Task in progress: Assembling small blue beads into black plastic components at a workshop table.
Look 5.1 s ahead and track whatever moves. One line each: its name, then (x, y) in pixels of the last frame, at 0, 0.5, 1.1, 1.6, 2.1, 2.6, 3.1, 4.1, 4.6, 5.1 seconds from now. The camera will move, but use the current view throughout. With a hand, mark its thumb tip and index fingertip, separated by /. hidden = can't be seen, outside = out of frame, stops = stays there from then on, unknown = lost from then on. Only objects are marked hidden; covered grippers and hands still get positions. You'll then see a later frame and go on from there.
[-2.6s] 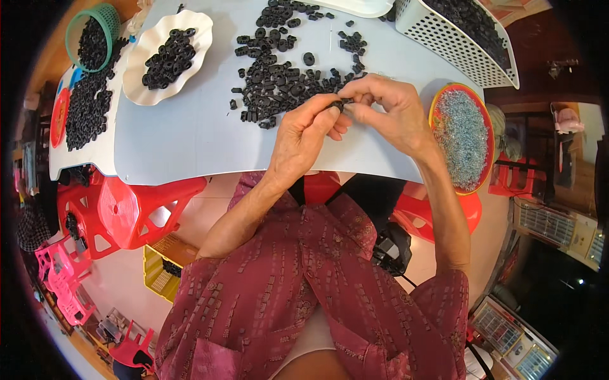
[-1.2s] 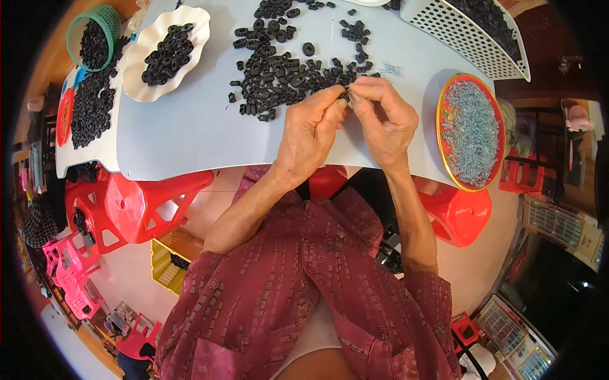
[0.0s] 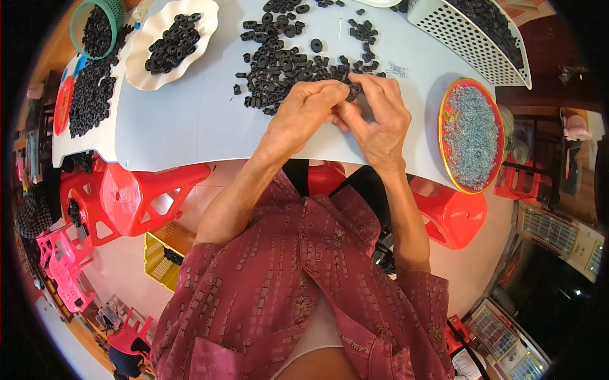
black oval plastic housing: (316, 45) (316, 45) (316, 45) hidden hidden hidden hidden (354, 93) stops
left hand: (341, 86)/(350, 103) (342, 83)/(348, 103) (349, 92)/(357, 116) (353, 94)/(358, 116) (351, 92)/(357, 113) (351, 48)/(350, 45) (345, 45)/(343, 40) (349, 95)/(355, 89) stops
right hand: (344, 105)/(355, 79) (347, 102)/(354, 78) (458, 1)/outside (330, 41)/(329, 31) (349, 60)/(348, 52) (381, 92)/(384, 86) (375, 96)/(379, 90) (411, 57)/(410, 54) (403, 65)/(404, 62) (377, 81)/(374, 81)

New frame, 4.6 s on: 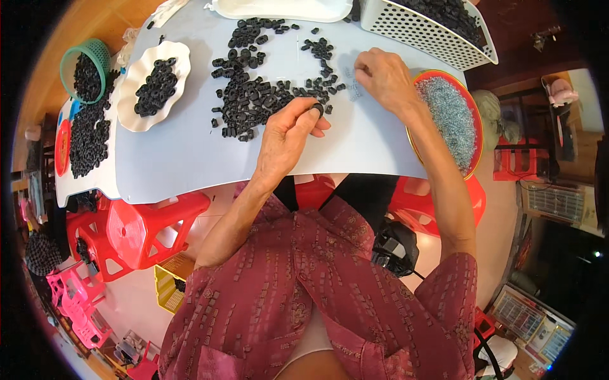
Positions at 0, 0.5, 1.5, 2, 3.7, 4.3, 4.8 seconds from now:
black oval plastic housing: (318, 109) (318, 107) (321, 109) (304, 108) (312, 112) (312, 115) (313, 110)
left hand: (313, 113)/(320, 107) (313, 111)/(321, 104) (316, 113)/(325, 106) (300, 114)/(308, 104) (304, 116)/(319, 112) (310, 117)/(320, 111) (309, 114)/(321, 109)
right hand: (363, 72)/(364, 69) (333, 94)/(332, 94) (321, 100)/(324, 105) (336, 109)/(333, 101) (322, 106)/(315, 102) (322, 112)/(317, 104) (318, 124)/(313, 99)

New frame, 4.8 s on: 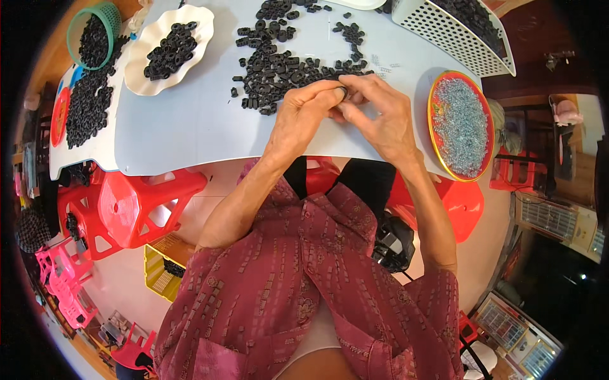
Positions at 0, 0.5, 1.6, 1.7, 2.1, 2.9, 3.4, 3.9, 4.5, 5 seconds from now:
right hand: (345, 107)/(344, 80) (374, 98)/(369, 84) (362, 94)/(353, 86) (361, 94)/(353, 88) (358, 99)/(351, 91) (359, 97)/(350, 82) (348, 104)/(352, 74) (337, 104)/(344, 77) (336, 103)/(345, 78) (343, 106)/(350, 80)

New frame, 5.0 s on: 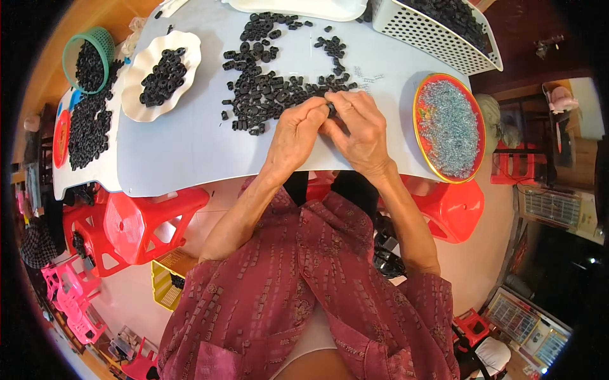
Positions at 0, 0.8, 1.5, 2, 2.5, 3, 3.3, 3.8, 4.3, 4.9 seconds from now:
left hand: (321, 107)/(327, 116) (329, 113)/(335, 127) (344, 200)/(348, 201) (311, 214)/(314, 208) (311, 214)/(315, 209) (314, 210)/(314, 209) (327, 219)/(327, 217) (340, 184)/(340, 178) (338, 182)/(337, 175) (326, 188)/(327, 180)
right hand: (329, 120)/(333, 95) (430, 11)/(439, 4) (358, 105)/(354, 99) (364, 98)/(359, 99) (369, 97)/(364, 103) (366, 100)/(359, 96) (368, 116)/(365, 111) (368, 135)/(364, 128) (367, 145)/(366, 132) (368, 140)/(368, 127)

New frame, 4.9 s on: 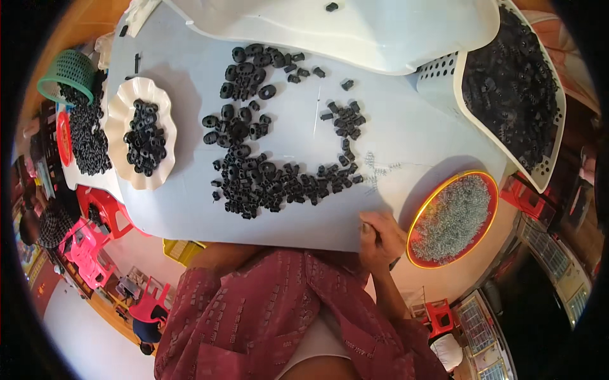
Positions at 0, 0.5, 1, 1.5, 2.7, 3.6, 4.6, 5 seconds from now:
black oval plastic housing: hidden hidden hidden hidden hidden hidden (311, 193) (325, 198)
left hand: (320, 215)/(325, 201) (312, 214)/(320, 198) (323, 243)/(326, 231) (327, 247)/(334, 246) (320, 221)/(327, 220) (318, 214)/(324, 215) (308, 202)/(314, 187) (320, 204)/(325, 195)
right hand: (361, 219)/(362, 213) (367, 212)/(361, 207) (389, 189)/(388, 182) (357, 138)/(352, 126) (270, 117)/(264, 99) (319, 135)/(314, 117) (326, 202)/(325, 188) (404, 154)/(402, 144)

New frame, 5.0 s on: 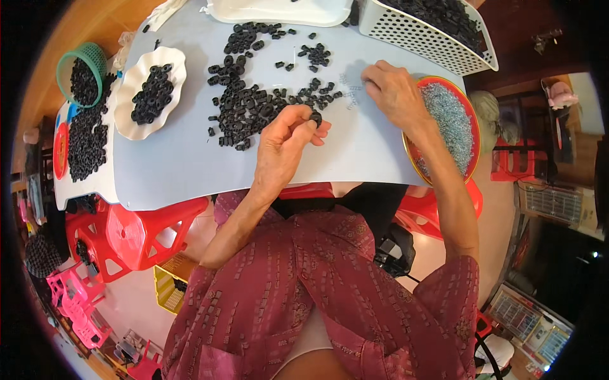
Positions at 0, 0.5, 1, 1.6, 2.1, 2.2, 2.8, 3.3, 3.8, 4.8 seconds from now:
black oval plastic housing: (315, 119) (313, 114) (309, 114) (293, 113) (298, 125) (298, 125) (300, 126) (300, 130) (301, 129) (295, 125)
handful of black plastic housings: (227, 71) (227, 71) (227, 71) (227, 71) (230, 78) (242, 73) (253, 73) (260, 66) (258, 63) (277, 65)
left hand: (311, 123)/(315, 118) (306, 121)/(310, 116) (306, 123)/(309, 114) (290, 121)/(296, 112) (293, 135)/(298, 126) (293, 136)/(297, 126) (298, 137)/(299, 127) (300, 140)/(302, 130) (296, 140)/(300, 125) (295, 136)/(296, 123)
right hand: (373, 84)/(368, 77) (322, 106)/(318, 103) (316, 106)/(312, 105) (293, 104)/(295, 108) (234, 82)/(222, 74) (241, 77)/(231, 69) (251, 75)/(246, 67) (270, 61)/(265, 53) (269, 66)/(263, 59) (343, 141)/(345, 130)

